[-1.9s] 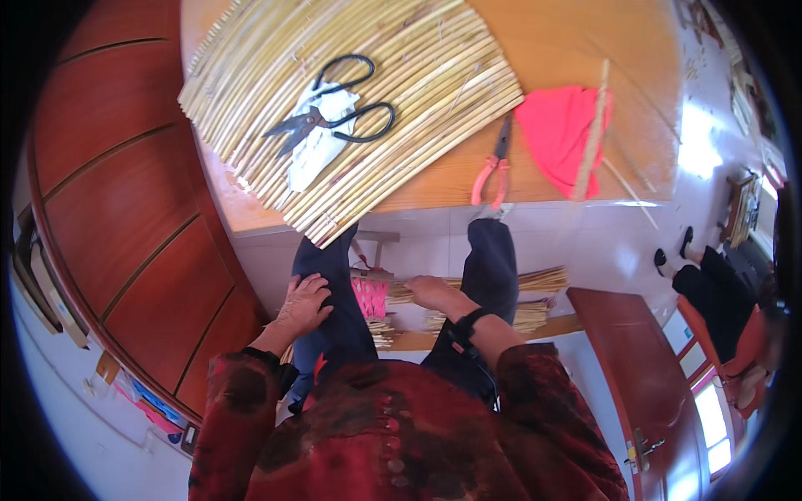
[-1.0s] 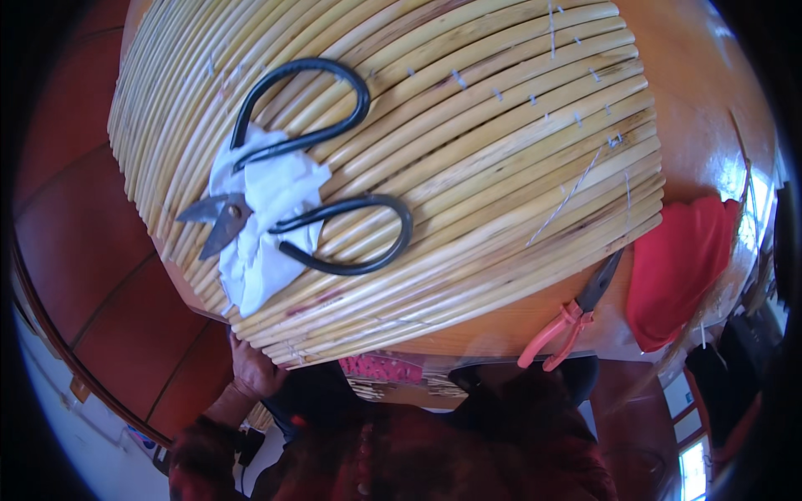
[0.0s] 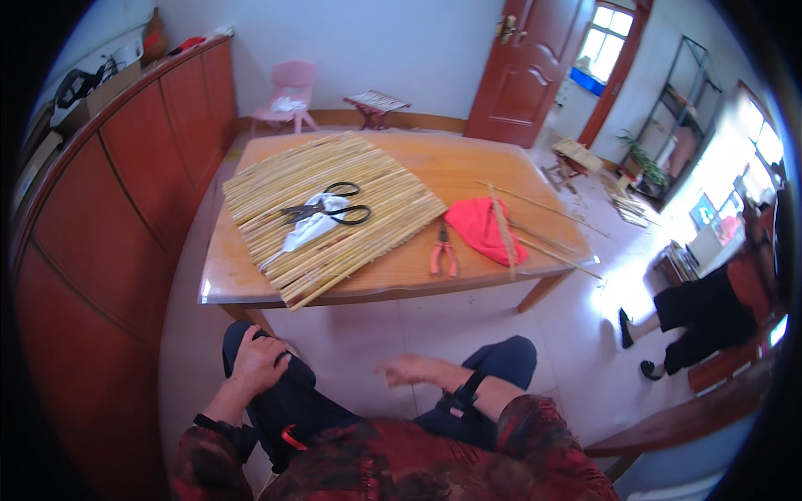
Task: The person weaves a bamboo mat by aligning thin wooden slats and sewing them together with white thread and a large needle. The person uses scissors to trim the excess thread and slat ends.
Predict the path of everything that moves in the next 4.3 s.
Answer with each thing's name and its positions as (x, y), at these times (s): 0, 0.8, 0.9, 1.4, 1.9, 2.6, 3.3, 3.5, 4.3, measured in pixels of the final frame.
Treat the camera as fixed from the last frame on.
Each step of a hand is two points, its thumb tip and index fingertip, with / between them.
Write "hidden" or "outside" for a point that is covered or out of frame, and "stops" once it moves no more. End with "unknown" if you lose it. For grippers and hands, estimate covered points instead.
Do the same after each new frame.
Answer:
dry stalk husk strip: (504, 229) (504, 229) (504, 229) (496, 230) (495, 244) (567, 173) hidden hidden hidden
thin stalk piece: (559, 258) (559, 258) (559, 258) (559, 258) (559, 258) (559, 258) (567, 257) (600, 263) hidden
long thin stalk: (545, 208) (545, 208) (545, 208) (545, 208) (545, 208) (545, 208) (545, 208) (545, 208) (531, 218)
left hand: (286, 361)/(284, 352) (281, 326)/(278, 322) (278, 329)/(276, 324) (269, 328)/(266, 313) (264, 325)/(265, 314) (265, 319)/(264, 312) (263, 317)/(261, 311) (262, 317)/(261, 313) (247, 331)/(251, 324)
right hand: (386, 386)/(373, 373) (484, 257)/(494, 237) (484, 259)/(491, 242) (486, 259)/(490, 244) (509, 232)/(505, 226) (564, 189)/(564, 179) (546, 262)/(543, 254) (583, 256)/(582, 254) (540, 222)/(537, 219)

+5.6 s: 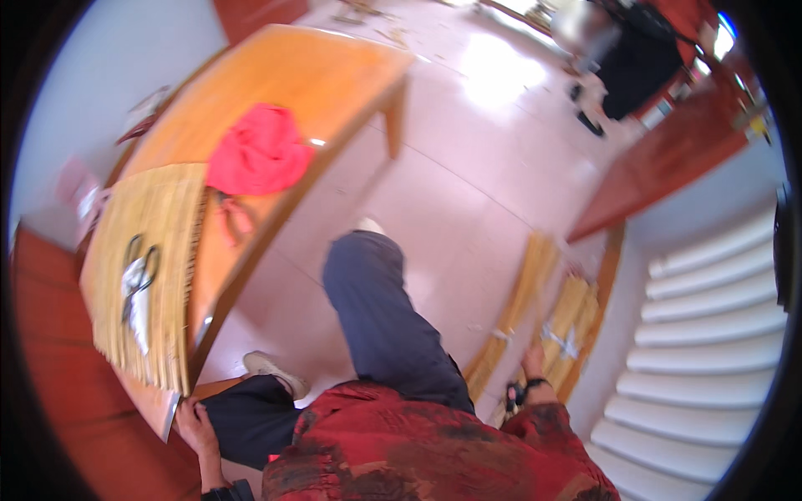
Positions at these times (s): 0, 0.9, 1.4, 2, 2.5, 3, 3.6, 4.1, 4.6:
red cloth: (259, 153) (259, 154) (384, 85) (264, 120) (469, 95) (405, 60) (312, 91) stops
left hand: (196, 408)/(194, 403) (206, 415)/(203, 415) (207, 414)/(204, 415) (205, 412)/(203, 410) (204, 408)/(202, 409) (205, 400)/(202, 399) (207, 410)/(203, 413) (231, 404)/(226, 393) (231, 397)/(226, 391)
right hand: (525, 347)/(527, 345) (267, 166)/(248, 139) (391, 74)/(389, 60) (256, 147)/(247, 135) (463, 95)/(465, 89) (394, 46)/(394, 34) (280, 169)/(271, 161) (374, 202)/(374, 201) (366, 207)/(359, 198)

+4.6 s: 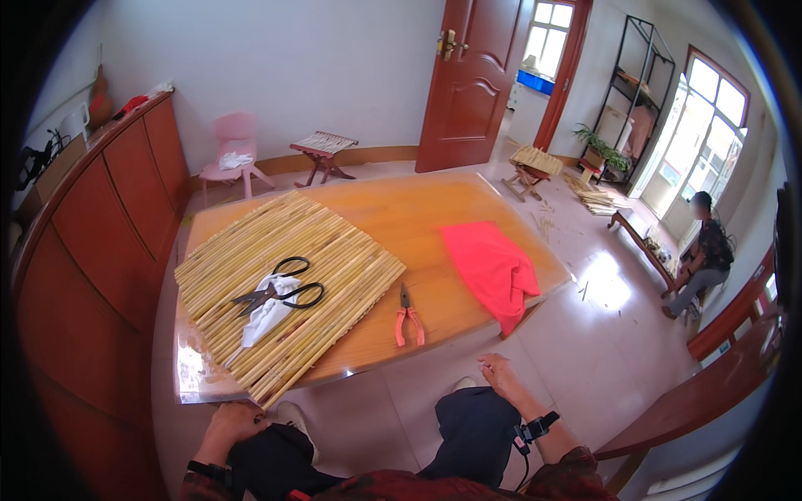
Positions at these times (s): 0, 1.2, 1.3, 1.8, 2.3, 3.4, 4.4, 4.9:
bamboo slat mat: (286, 291) (283, 289) (283, 292) (280, 296) (275, 292) (266, 292) (264, 302) (264, 302)
black scissors: (277, 292) (277, 292) (277, 292) (277, 292) (274, 291) (380, 206) (398, 255) (398, 255)
white cloth: (268, 308) (268, 308) (268, 308) (268, 308) (268, 308) (268, 308) (272, 311) (247, 356)
orange-handled pliers: (407, 316) (442, 293) (455, 287) (451, 277) stops
left hand: (269, 427)/(263, 418) (263, 392)/(283, 389) (266, 389)/(285, 386) (268, 393)/(275, 387) (266, 394)/(279, 392) (227, 414)/(242, 415) (256, 357)/(248, 332) (235, 363)/(243, 319)
right hand: (481, 368)/(479, 360) (447, 309)/(442, 295) (465, 301)/(460, 289) (393, 337)/(375, 318) (324, 315)/(309, 302) (395, 229)/(398, 212) (292, 300)/(285, 288) (265, 356)/(236, 323)

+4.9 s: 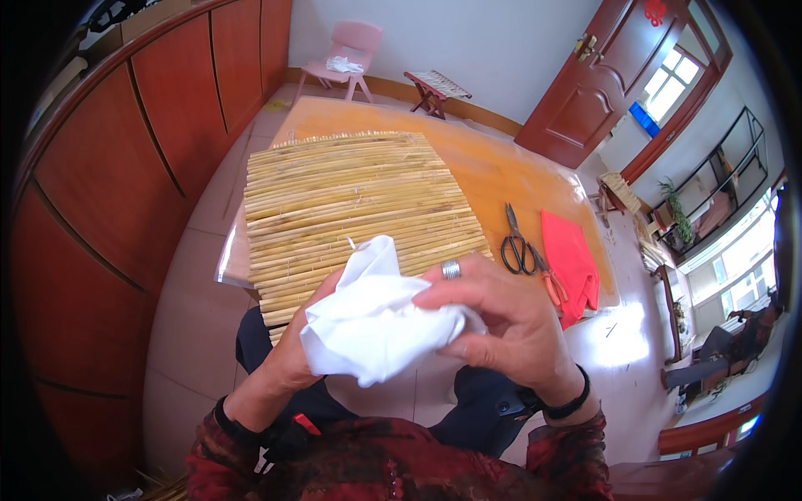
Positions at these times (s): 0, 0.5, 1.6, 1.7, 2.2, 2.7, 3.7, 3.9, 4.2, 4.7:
bamboo slat mat: (357, 219) (357, 219) (357, 219) (357, 219) (357, 219) (357, 219) (357, 219) (357, 219) (357, 219) (360, 240)
white cloth: (380, 316) (425, 359) (554, 479) (543, 481) (505, 485) (475, 485) (540, 449) (549, 443) (576, 275) (585, 241)
left hand: (367, 323)/(368, 263) (333, 415)/(353, 392) outside outside outside (369, 454)/(370, 462) outside (438, 483)/(473, 470) (233, 300)/(241, 288) (267, 303)/(278, 301)
right hand: (447, 342)/(427, 300) (535, 344)/(523, 317) outside outside outside (504, 500)/outside outside (586, 383)/(575, 384) (591, 282)/(598, 255) (599, 249)/(604, 234)

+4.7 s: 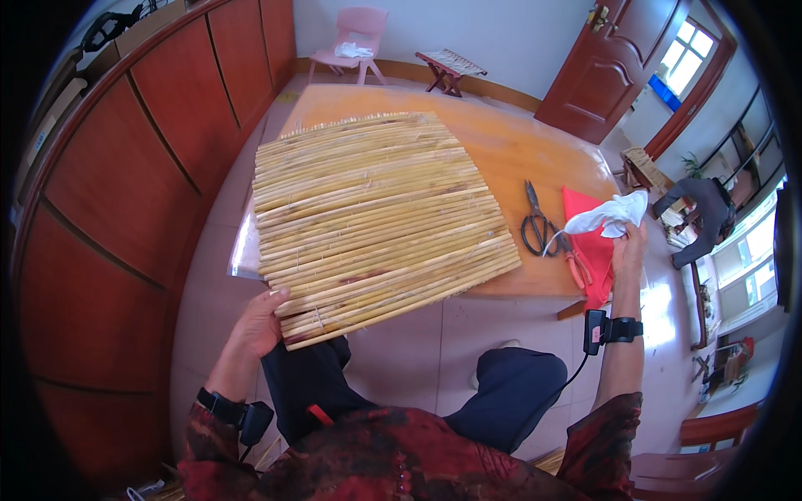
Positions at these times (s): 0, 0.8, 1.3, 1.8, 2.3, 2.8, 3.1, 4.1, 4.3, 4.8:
bamboo slat mat: (376, 219) (376, 226) (374, 226) (384, 218) (387, 213) (367, 221) (367, 219) (359, 225) stops
black scissors: (536, 219) (536, 219) (559, 189) (567, 205) (564, 233) (547, 243) (561, 253) (419, 355) (405, 356) (398, 351)
white cloth: (610, 215) (553, 148) (521, 166) stops
left hand: (282, 287)/(294, 285) (286, 310)/(287, 301) (263, 316)/(263, 309) (274, 308)/(277, 297) (292, 306)/(294, 293) (286, 317)/(281, 311) (306, 316)/(304, 297) (329, 347)/(320, 335) (326, 347)/(322, 338) (335, 343)/(332, 331)
right hand: (625, 224)/(629, 208) (572, 150)/(569, 136) (542, 217)/(540, 209) (540, 235)/(543, 227) (545, 254)/(550, 240) (552, 264)/(561, 243) (567, 267)/(568, 260) (447, 389)/(431, 364) (431, 384)/(416, 367) (425, 370)/(413, 369)

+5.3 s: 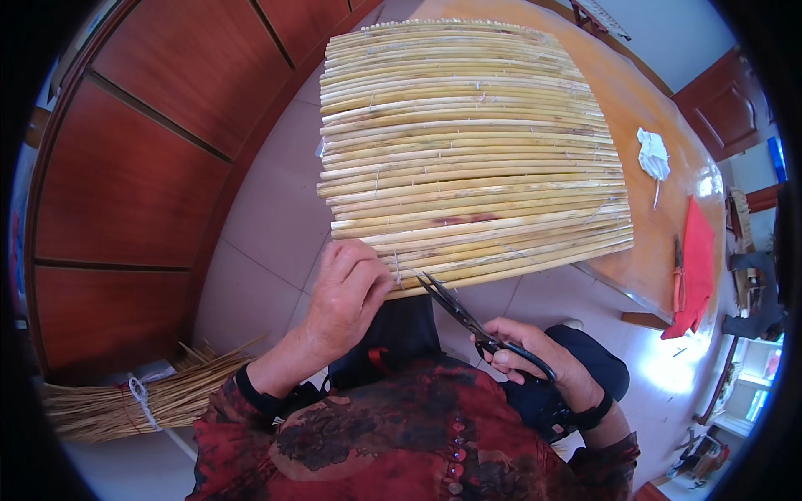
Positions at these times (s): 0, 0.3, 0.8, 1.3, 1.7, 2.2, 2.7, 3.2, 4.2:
bamboo slat mat: (470, 157) (475, 153) (477, 156) (474, 158) (470, 156) (456, 155) (448, 151) stops
black scissors: (482, 334) (481, 336) (476, 334) (475, 334) (477, 331) (487, 326) (485, 307) (494, 305) (491, 312)
left hand: (388, 282)/(385, 276) (390, 279)/(391, 271) (383, 286)/(387, 279) (377, 283)/(380, 277) (385, 291)/(386, 281) (387, 298)/(383, 290) (389, 295)/(389, 286) (390, 298)/(396, 288) (394, 301)/(403, 278)
right hand: (491, 359)/(475, 341) (487, 363)/(475, 343) (481, 358)/(469, 343) (481, 355)/(466, 343) (487, 344)/(469, 348) (504, 331)/(485, 346) (498, 312)/(488, 330) (503, 313)/(498, 326) (507, 325)/(486, 322)

